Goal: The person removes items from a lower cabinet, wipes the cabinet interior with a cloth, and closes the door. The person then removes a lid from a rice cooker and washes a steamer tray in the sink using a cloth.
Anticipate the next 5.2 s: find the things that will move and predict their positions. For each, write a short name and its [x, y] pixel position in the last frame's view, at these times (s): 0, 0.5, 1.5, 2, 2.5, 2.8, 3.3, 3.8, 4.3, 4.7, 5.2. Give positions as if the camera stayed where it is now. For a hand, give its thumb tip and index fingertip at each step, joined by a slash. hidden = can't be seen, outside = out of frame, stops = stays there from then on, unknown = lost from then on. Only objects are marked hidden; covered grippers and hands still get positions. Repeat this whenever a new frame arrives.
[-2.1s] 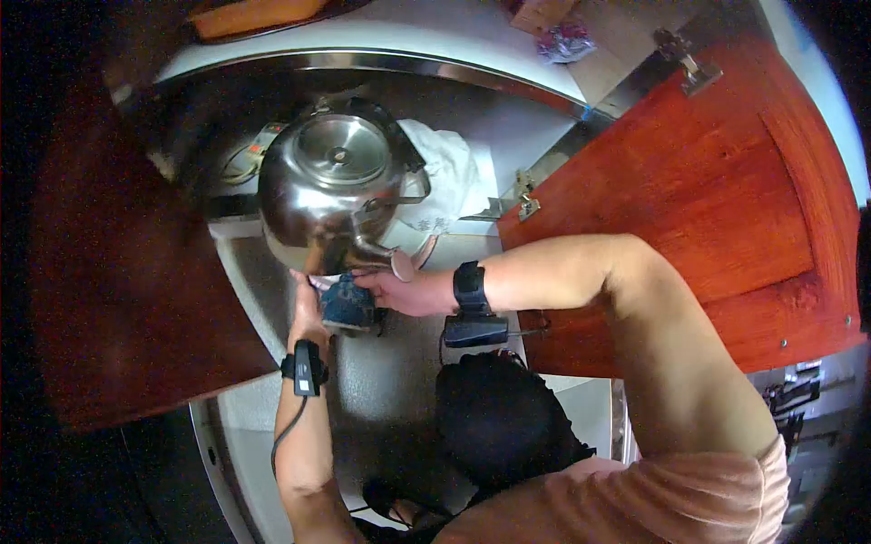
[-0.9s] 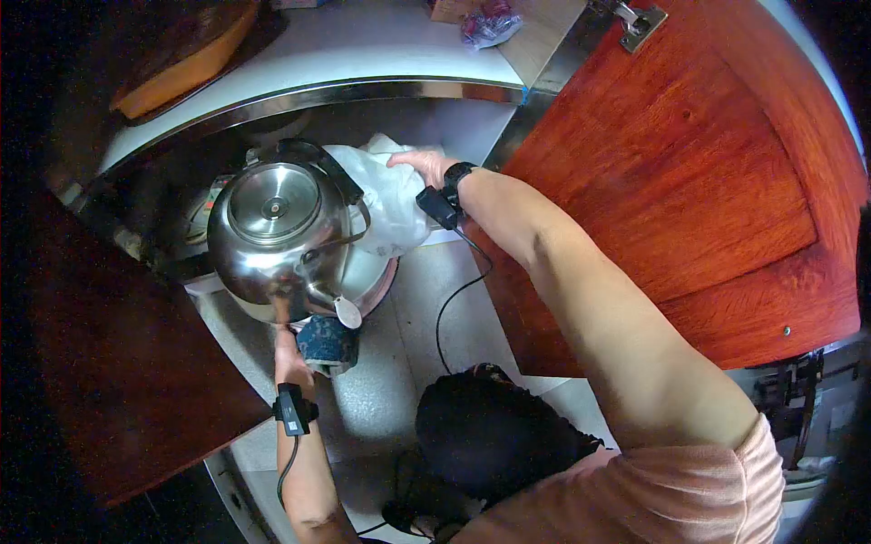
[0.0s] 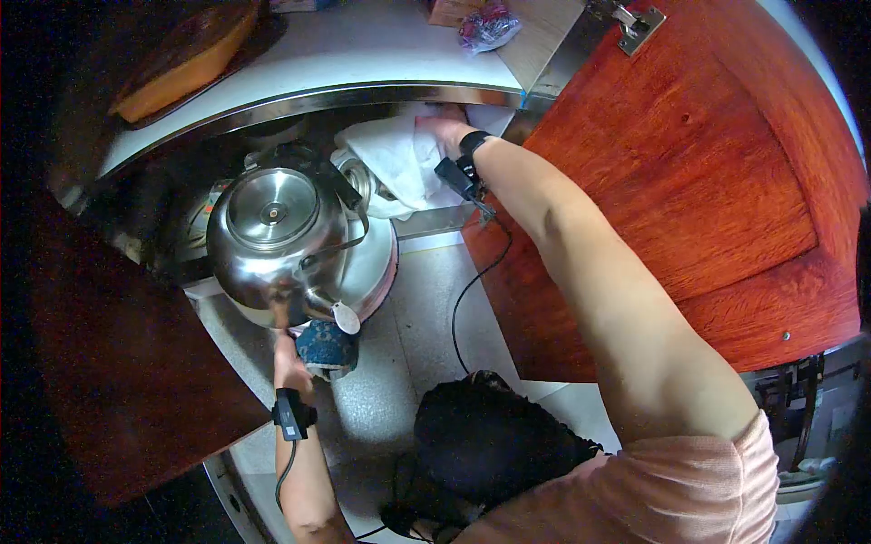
stainless steel kettle: [279, 242] [286, 238] [272, 241] [264, 245] [249, 266] [237, 282] [221, 305] [211, 321] [203, 351] [209, 355] [207, 283]
white basin with red and blue rim: [342, 272] [350, 263] [335, 266] [326, 265] [308, 286] [296, 300] [275, 329] [263, 344] [252, 375] [259, 380] [254, 305]
blue cleaning cloth: [327, 347] [332, 341] [319, 346] [314, 348] [301, 362] [289, 372] [275, 387] [269, 399] [264, 420] [271, 428] [262, 383]
white plastic bag: [399, 160] [401, 147] [366, 146] [366, 146] [366, 146] [271, 247] [290, 241] [268, 270] [289, 256] [190, 357] hidden
small steel container: [358, 181] [358, 181] [359, 177] [377, 153] [382, 163] hidden hidden hidden hidden hidden hidden
left hand: [284, 312]/[303, 309] [282, 302]/[308, 304] [275, 309]/[296, 311] [270, 313]/[289, 311] [259, 334]/[278, 331] [248, 345]/[271, 345] [225, 363]/[252, 355] [218, 378]/[245, 367] [214, 398]/[239, 388] [221, 402]/[251, 397] [235, 353]/[245, 353]
right hand: [415, 122]/[434, 115] [398, 163]/[395, 157] [349, 200]/[349, 154] [369, 132]/[370, 140] [353, 114]/[357, 121] [324, 204]/[356, 182] [328, 167]/[332, 148] [323, 233]/[324, 208] [332, 161]/[340, 147] [275, 300]/[252, 286] [259, 163]/[258, 155]

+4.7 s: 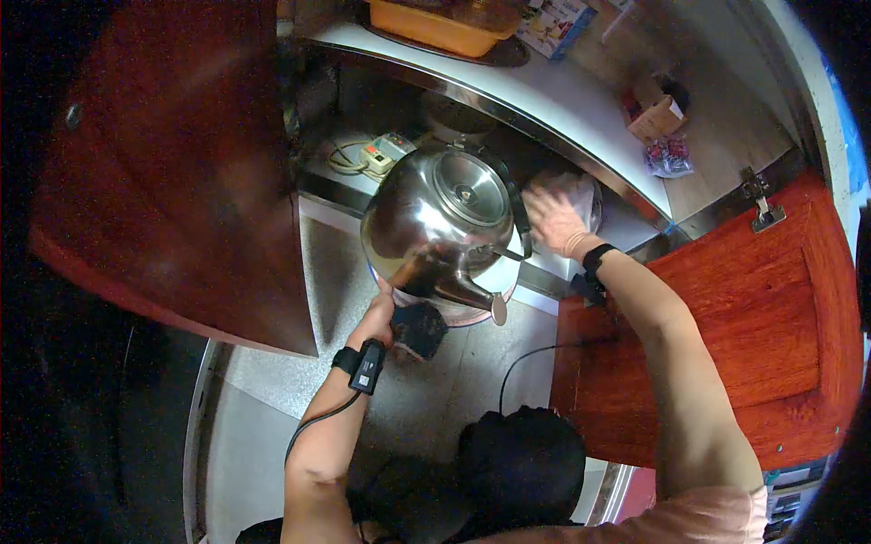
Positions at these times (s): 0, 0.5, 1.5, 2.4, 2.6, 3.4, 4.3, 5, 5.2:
stainless steel kettle: [438, 223] [454, 204] [460, 199] [470, 189] [469, 189] [463, 160] [478, 165] stops
white basin with red and blue rim: [474, 275] [484, 264] [489, 269] [470, 248] [460, 250] [436, 178] [464, 190] stops
blue cleaning cloth: [418, 329] [452, 283] [451, 245] [470, 255] [482, 254] [513, 218] [530, 361] [585, 318] [614, 274]
white perforated steamer tray: hidden hidden hidden [574, 167] [603, 177] [644, 249] [581, 291] [516, 293] [520, 282]
left hand: [385, 274]/[412, 291] [440, 243]/[448, 249] [452, 217]/[456, 220] [461, 223]/[468, 228] [470, 224]/[473, 230] [509, 192]/[499, 205] [531, 280]/[527, 288] [513, 351]/[497, 317] [521, 343]/[502, 311]
right hand: [535, 226]/[522, 205] [532, 131]/[530, 125] [527, 126]/[529, 119] [582, 173]/[595, 180] [605, 200]/[620, 203] [637, 296]/[651, 293] [621, 329]/[621, 318] [604, 307]/[597, 305] [629, 269]/[624, 265]

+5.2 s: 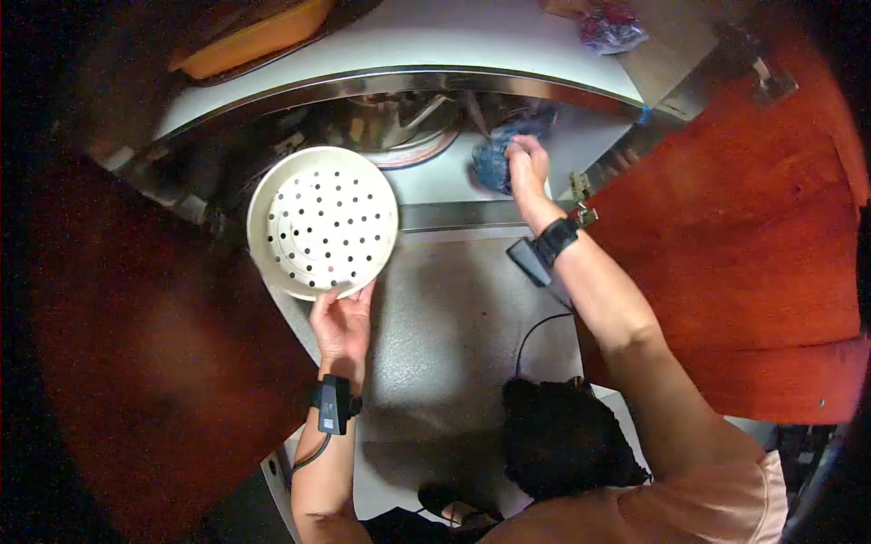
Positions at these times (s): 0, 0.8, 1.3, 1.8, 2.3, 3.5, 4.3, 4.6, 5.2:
blue cleaning cloth: [497, 160] [359, 161] [368, 154] [400, 161] [373, 168] [370, 265] [297, 55] outside outside
white perforated steamer tray: [323, 223] [325, 234] [329, 224] [304, 238] [333, 288] [263, 366] [106, 360] [59, 257] [93, 144]
red wooden cabinet door: [735, 252] [735, 252] [735, 252] [735, 252] [735, 252] [735, 252] [735, 252] outside outside
left hand: [337, 288]/[332, 259] [332, 278]/[337, 263] [336, 263]/[340, 253] [306, 277]/[314, 266] [324, 330]/[336, 319] [198, 399]/[210, 370] unknown
right hand: [513, 144]/[510, 144] [350, 177]/[340, 162] [351, 173]/[354, 142] [396, 162]/[407, 152] [362, 170]/[370, 165] [371, 248]/[373, 238] [317, 34]/[346, 32] outside outside

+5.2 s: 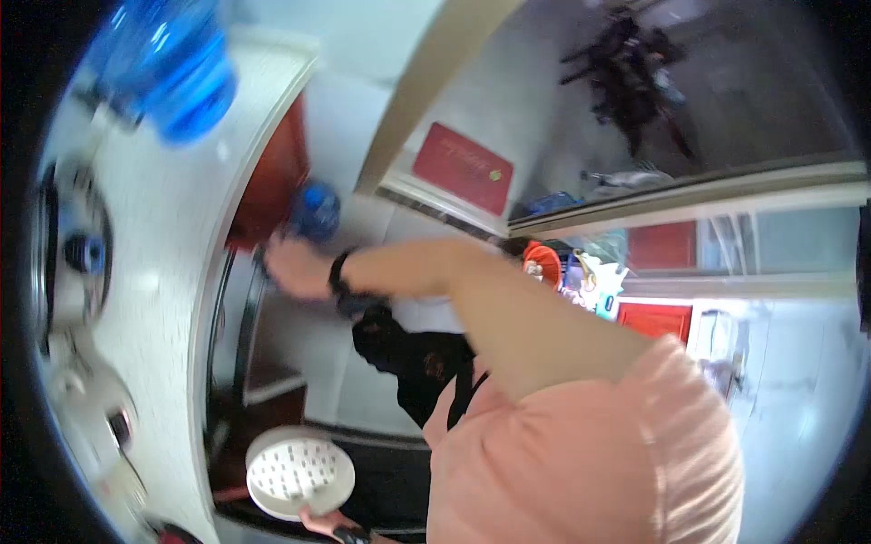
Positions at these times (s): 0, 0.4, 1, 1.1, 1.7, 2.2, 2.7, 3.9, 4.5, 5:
blue cleaning cloth: [272, 253] [262, 264] [274, 283] [274, 290] [266, 386] [284, 415] [379, 353] [441, 322] [218, 238] [208, 228]
white perforated steamer tray: [299, 473] [227, 426] [211, 403] [210, 417] [237, 463] [287, 505] [292, 510] [142, 377] [126, 343] [126, 343]
red wooden cabinet door: [265, 218] [273, 257] [270, 262] [267, 267] [257, 308] [265, 358] [240, 283] stops
red wooden cabinet door: [252, 428] [245, 400] [238, 357] [232, 364] hidden hidden hidden [220, 376] stops
left hand: [296, 506]/[293, 496] [263, 431]/[260, 426] [245, 419]/[243, 407] [239, 431]/[238, 416] [235, 507]/[226, 480] outside/[284, 525] outside/[306, 536] [149, 429]/[168, 393] [178, 212]/[186, 216] [177, 200]/[172, 203]
right hand: [289, 273]/[286, 261] [270, 292]/[268, 278] [274, 311]/[276, 309] [274, 316]/[275, 312] [279, 392]/[264, 383] [291, 419]/[273, 410] [366, 347]/[359, 344] [436, 304]/[438, 299] [285, 202]/[271, 223] [322, 200]/[325, 173]

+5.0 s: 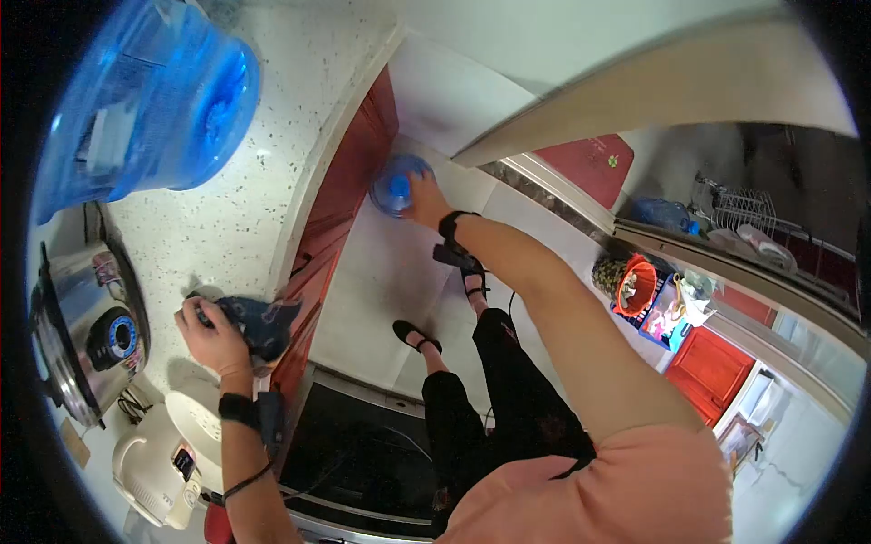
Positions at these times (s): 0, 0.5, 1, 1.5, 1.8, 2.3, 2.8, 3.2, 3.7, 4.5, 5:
blue cleaning cloth: [256, 326] [257, 323] [262, 324] [263, 327] [262, 323] [250, 318] [245, 314] [247, 313] [243, 315] [241, 315] [234, 313]
red wooden cabinet door: [354, 170] [354, 170] [354, 170] [354, 170] [354, 170] [419, 170] [464, 137] [458, 143] [456, 145] [477, 143] [486, 142]
blue plastic water jug: [400, 186] [411, 188] [479, 199] [512, 191] stops
left hand: [204, 302]/[200, 300] [203, 295]/[204, 297] [205, 296]/[205, 298] [205, 296]/[204, 297] [202, 294]/[202, 295] [198, 293]/[198, 294] [192, 294]/[190, 294] [192, 288]/[192, 290] [188, 289]/[190, 290] [192, 286]/[192, 287] [181, 285]/[182, 285]
right hand: [404, 213]/[407, 175] [411, 201]/[398, 186] [490, 211]/[481, 194] [460, 211]/[450, 193] [321, 274]/[308, 250] [480, 243]/[472, 239] [546, 192]/[539, 195] [538, 204]/[527, 201] [528, 205]/[522, 201] [553, 188]/[541, 202] [560, 181]/[547, 193]

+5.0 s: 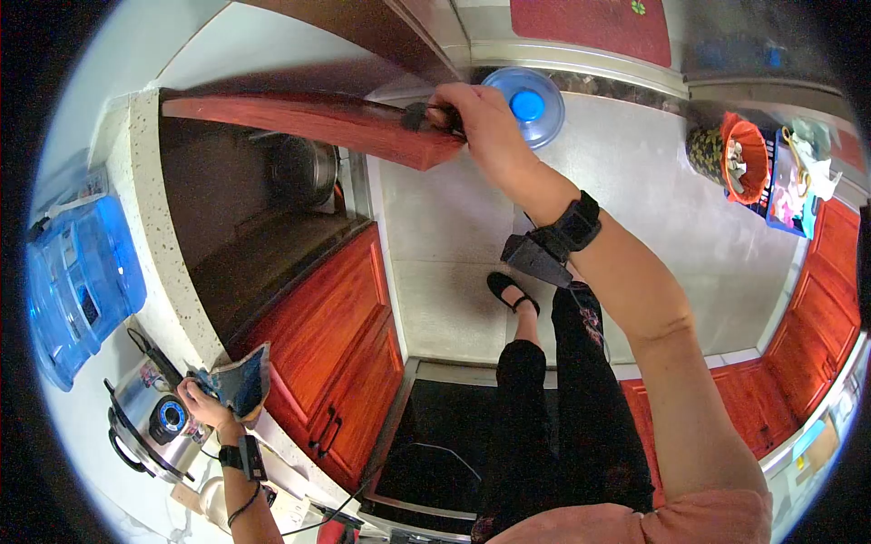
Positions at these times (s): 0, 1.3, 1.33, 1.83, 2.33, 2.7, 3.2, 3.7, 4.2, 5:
blue cleaning cloth: [238, 384] [248, 393] [248, 395] [259, 394] [258, 397] [247, 387] [244, 375] [254, 357] [266, 392] [223, 397]
red wooden cabinet door: [313, 122] [327, 128] [327, 128] [327, 128] [327, 128] [327, 128] [327, 128] [334, 98] [351, 87] [351, 87]
blue plastic water jug: [523, 109] [523, 109] [523, 109] [525, 113] [551, 126] [586, 139] [590, 126] [598, 143] stops
left hand: [186, 382]/[192, 379] [194, 391]/[199, 387] [194, 391]/[200, 388] [200, 391]/[206, 389] [198, 392]/[204, 389] [194, 382]/[194, 377] [216, 369]/[202, 361] [208, 373]/[192, 362] [207, 390]/[210, 387] [293, 418]/[269, 409]
right hand: [442, 90]/[440, 121] [473, 119]/[458, 111] [477, 121]/[465, 109] [520, 131]/[506, 110] [565, 145]/[555, 124] [608, 148]/[596, 131] [598, 137]/[592, 109] [432, 143]/[423, 145] [476, 114]/[460, 151] [349, 207]/[368, 227]

